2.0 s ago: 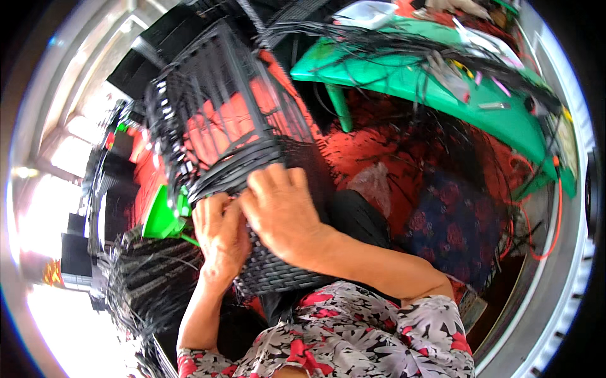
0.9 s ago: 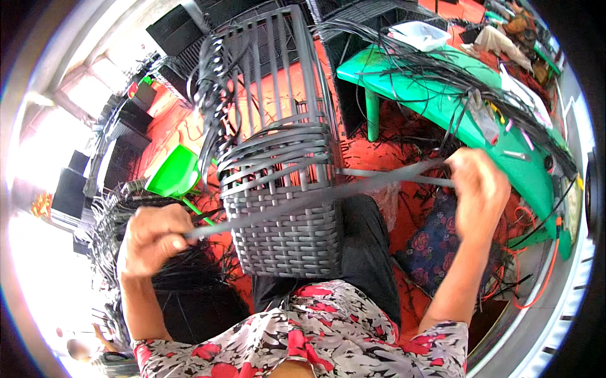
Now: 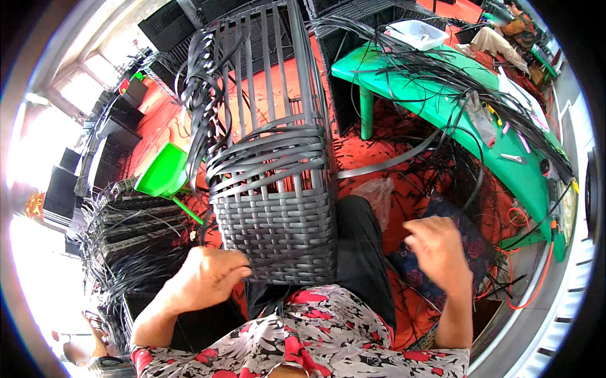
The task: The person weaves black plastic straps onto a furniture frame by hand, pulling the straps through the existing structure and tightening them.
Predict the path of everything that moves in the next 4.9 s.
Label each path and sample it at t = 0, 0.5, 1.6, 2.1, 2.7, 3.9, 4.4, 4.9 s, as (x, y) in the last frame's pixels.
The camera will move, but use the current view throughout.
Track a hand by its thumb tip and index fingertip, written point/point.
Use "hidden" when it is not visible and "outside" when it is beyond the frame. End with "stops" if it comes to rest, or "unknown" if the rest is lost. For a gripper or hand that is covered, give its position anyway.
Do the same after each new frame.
long black plastic strap: (388, 163) (321, 260) (377, 201) (370, 189) (337, 190) (336, 187) (357, 175) (304, 187)
left hand: (248, 273)/(240, 271) (261, 274)/(268, 265) (266, 268)/(273, 264) (313, 258)/(306, 250) (307, 221)/(302, 181) (305, 216)/(304, 178) (298, 196)/(291, 187) (274, 215)/(273, 201)
right hand: (409, 240)/(410, 230) (363, 261)/(364, 256) (331, 269)/(333, 259) (329, 263)/(330, 254) (349, 196)/(348, 190) (349, 199)/(348, 192) (329, 199)/(333, 191) (310, 201)/(307, 184)

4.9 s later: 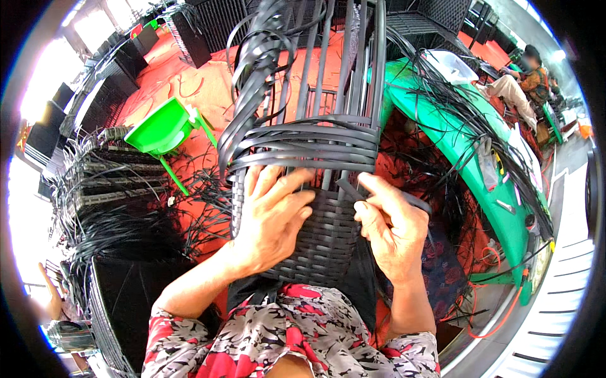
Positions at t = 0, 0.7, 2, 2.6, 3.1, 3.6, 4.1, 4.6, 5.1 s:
partly woven black furniture frame: (308, 146) (300, 145) (290, 142) (266, 135) (270, 135) (266, 134) (264, 145) (211, 174) (211, 174)
long black plastic strap: (352, 192) (325, 167) (284, 168) (263, 151) (263, 160) (264, 157) (259, 157) (117, 227) (105, 225)
left hand: (306, 210)/(310, 195) (310, 161)/(304, 163) (253, 174)/(264, 159) (251, 149)/(250, 148) (265, 165)/(268, 165) (269, 157)/(270, 154) (160, 180)/(161, 184) (107, 225)/(116, 218) (98, 225)/(112, 224)
right hand: (354, 206)/(358, 190) (341, 183)/(337, 169) (297, 174)/(298, 174) (264, 154)/(260, 141) (273, 167)/(271, 157) (263, 161)/(262, 154) (284, 135)/(284, 123) (142, 210)/(135, 173) (107, 218)/(103, 175)

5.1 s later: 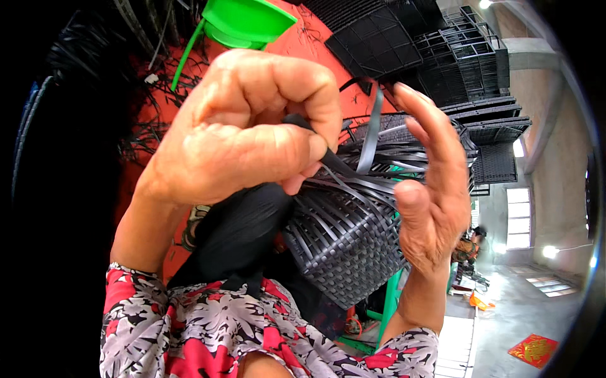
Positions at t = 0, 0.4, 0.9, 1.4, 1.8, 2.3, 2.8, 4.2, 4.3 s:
long black plastic strap: (339, 165) (304, 53) (502, 280) (406, 223) (402, 208) (398, 199) (385, 199) (368, 214) (367, 214)
left hand: (335, 148)/(307, 150) outside (379, 294)/(400, 270) (359, 263)/(369, 243) (360, 218)/(368, 204) (343, 194)/(349, 184) (361, 199)/(359, 202) (344, 213)/(343, 210) (343, 214)/(342, 211)
right hand: (370, 174)/(391, 102) (349, 129)/(340, 137) (573, 263)/(572, 250) (412, 231)/(409, 218) (411, 221)/(408, 207) (412, 204)/(411, 195) (412, 208)/(410, 196) (401, 219)/(395, 203) (400, 218)/(394, 203)

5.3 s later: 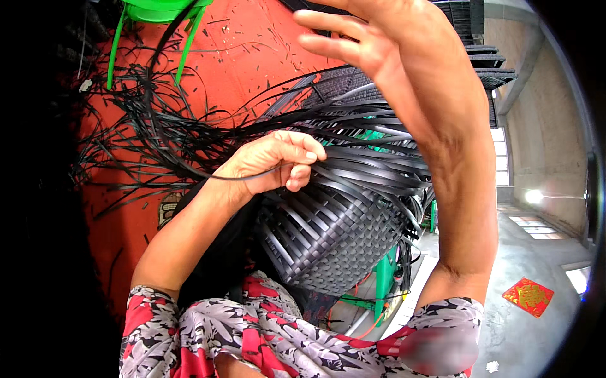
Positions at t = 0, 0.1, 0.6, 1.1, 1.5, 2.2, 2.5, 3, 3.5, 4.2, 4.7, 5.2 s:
long black plastic strap: (232, 178) (255, 167) (300, 152) (327, 181) (288, 175) (360, 304) (338, 276) (343, 273) (336, 278) (323, 272) (395, 228) (392, 209)
left hand: (314, 155)/(322, 157) (319, 142)/(327, 146) (308, 136)/(329, 134) (307, 184)/(297, 183) (190, 174)/(184, 177) (340, 312)/(334, 306) (266, 279)/(260, 276) (281, 283)/(277, 277) (275, 289)/(282, 282) (281, 289)/(287, 280) (322, 198)/(329, 190) (330, 202)/(331, 195)
right hand: (394, 4)/outside (357, 75)/(342, 53) (364, 206)/(369, 196) (357, 198)/(359, 188) (383, 202)/(381, 191) (365, 319)/(359, 279) (403, 280)/(402, 269) (390, 277)/(391, 274) (372, 283)/(369, 278) (347, 279)/(343, 265) (392, 242)/(388, 219) (401, 227)/(376, 199)

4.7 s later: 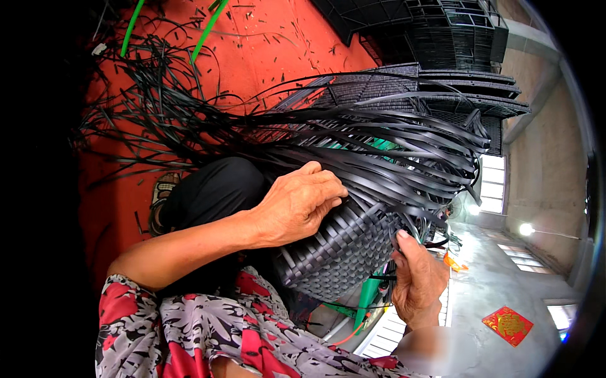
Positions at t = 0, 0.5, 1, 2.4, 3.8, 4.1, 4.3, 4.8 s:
long black plastic strap: (402, 241) (401, 221) (368, 196) (342, 187) (283, 166) (247, 157) (241, 155) (327, 186)
left hand: (331, 201)/(340, 194) (339, 206)/(341, 199) (339, 194)/(342, 193) (283, 127)/(284, 125) (158, 90)/(154, 93) (119, 109)/(118, 110) (105, 123)/(102, 120) (290, 160)/(294, 154)
right hand: (396, 255)/(398, 232) (407, 241)/(389, 210) (394, 228)/(389, 203) (386, 256)/(394, 247) (431, 248)/(443, 218) (386, 256)/(412, 225) (424, 265)/(426, 252) (410, 339)/(414, 319)

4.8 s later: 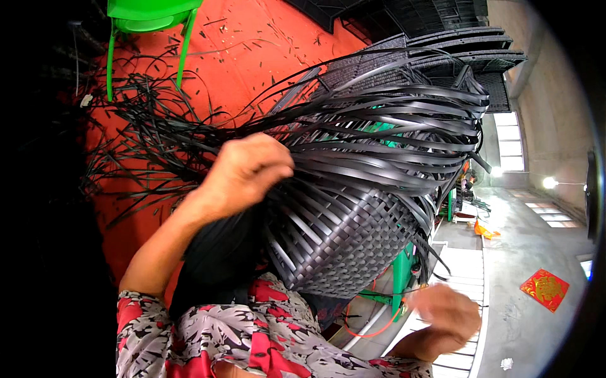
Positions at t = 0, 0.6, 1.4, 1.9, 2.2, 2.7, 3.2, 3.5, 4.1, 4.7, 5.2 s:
partly woven black furniture frame: (374, 175) (373, 173) (368, 171) (380, 180) (380, 186) (374, 179) (372, 171) (373, 167) (373, 174) (385, 176) (377, 177)
long black plastic strap: (317, 181) (343, 187) (342, 185) (336, 186) (335, 180) (319, 158) (327, 172) (330, 174) (325, 185) (360, 173) (351, 175)
left hand: (274, 164)/(276, 157) (320, 195)/(324, 190) (320, 189)/(325, 187) (314, 198)/(316, 189) (313, 189)/(320, 184) (298, 168)/(311, 163) (304, 187)/(316, 176) (307, 177)/(316, 170) (306, 182)/(304, 177) (337, 177)/(356, 165) (329, 176)/(349, 171)
right hand: (426, 335)/(429, 313) (371, 223)/(387, 204) (372, 222)/(388, 206) (423, 240)/(431, 227) (402, 246)/(411, 235) (370, 236)/(379, 225) (374, 236)/(380, 225) (377, 235)/(384, 226) (375, 237)/(382, 226) (355, 217)/(381, 193) (349, 218)/(372, 191)

